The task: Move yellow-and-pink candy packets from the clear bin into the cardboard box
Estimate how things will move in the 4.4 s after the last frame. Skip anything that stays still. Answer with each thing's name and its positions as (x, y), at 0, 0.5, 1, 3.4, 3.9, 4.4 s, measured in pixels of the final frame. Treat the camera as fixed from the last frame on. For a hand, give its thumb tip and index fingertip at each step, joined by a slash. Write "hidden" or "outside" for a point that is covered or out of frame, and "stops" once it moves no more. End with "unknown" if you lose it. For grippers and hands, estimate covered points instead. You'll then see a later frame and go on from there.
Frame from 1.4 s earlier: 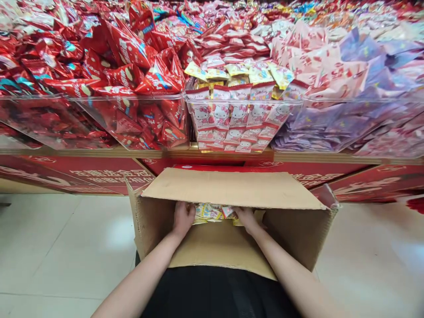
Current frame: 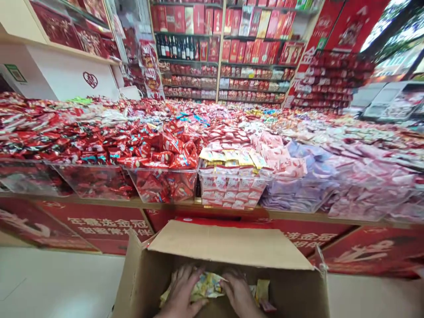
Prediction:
bunch of yellow-and-pink candy packets: (208, 285) (219, 270) (238, 243) hidden hidden hidden

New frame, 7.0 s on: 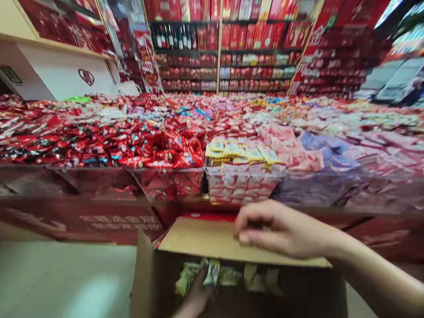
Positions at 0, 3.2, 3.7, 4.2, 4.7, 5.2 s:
left hand: (219, 276)/(218, 270) (190, 255)/(189, 237) unknown

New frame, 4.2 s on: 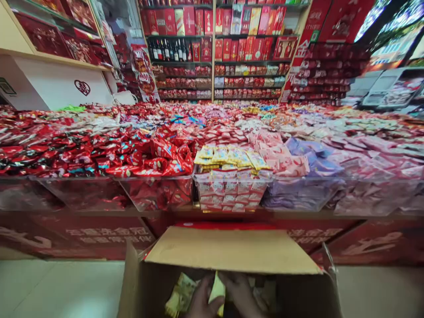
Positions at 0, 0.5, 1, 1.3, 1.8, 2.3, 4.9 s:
bunch of yellow-and-pink candy packets: (217, 292) (216, 289) (214, 288) (214, 290) (214, 302) (217, 285) hidden
left hand: (224, 291)/(219, 274) (216, 290)/(214, 289) (215, 290)/(214, 290) (206, 278)/(214, 290) (212, 296)/(210, 279) (210, 281)/(213, 281) unknown
right hand: (223, 272)/(218, 273) (224, 284)/(222, 284) (221, 285)/(223, 290) (222, 284)/(223, 294) (218, 295)/(219, 286) (224, 282)/(224, 286) (244, 135)/(242, 139)

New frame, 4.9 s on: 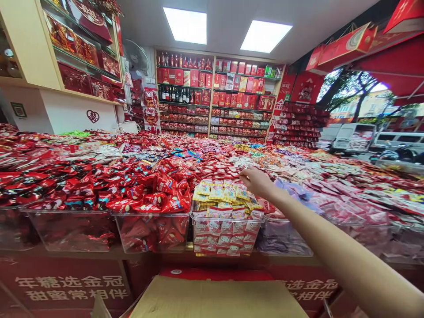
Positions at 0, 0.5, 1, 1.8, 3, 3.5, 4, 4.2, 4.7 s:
yellow-and-pink candy packet: hidden hidden hidden outside (246, 179) (247, 179) hidden hidden hidden
bunch of yellow-and-pink candy packets: hidden hidden hidden hidden hidden hidden outside (226, 284) (220, 228)

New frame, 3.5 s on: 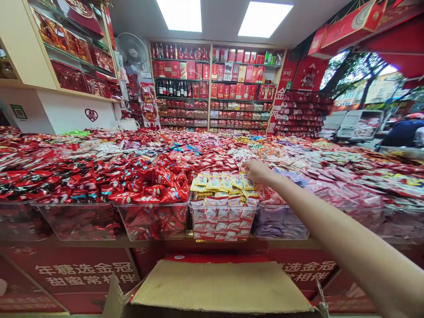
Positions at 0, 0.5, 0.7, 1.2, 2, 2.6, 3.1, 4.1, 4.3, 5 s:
bunch of yellow-and-pink candy packets: hidden outside (225, 265) (219, 216) (211, 184) (211, 187) (210, 186) (217, 188) stops
right hand: (247, 169)/(243, 168) outside/(212, 287) (230, 253)/(229, 235) (229, 218)/(225, 202) (221, 188)/(217, 190) (220, 189)/(217, 189) (219, 190)/(217, 193) outside outside unknown

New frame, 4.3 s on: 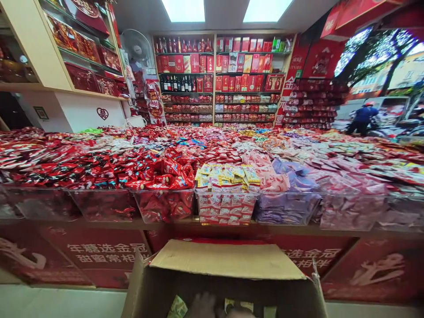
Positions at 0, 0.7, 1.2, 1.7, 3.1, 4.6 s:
yellow-and-pink candy packet: hidden hidden (231, 304) (229, 293) (243, 176) hidden

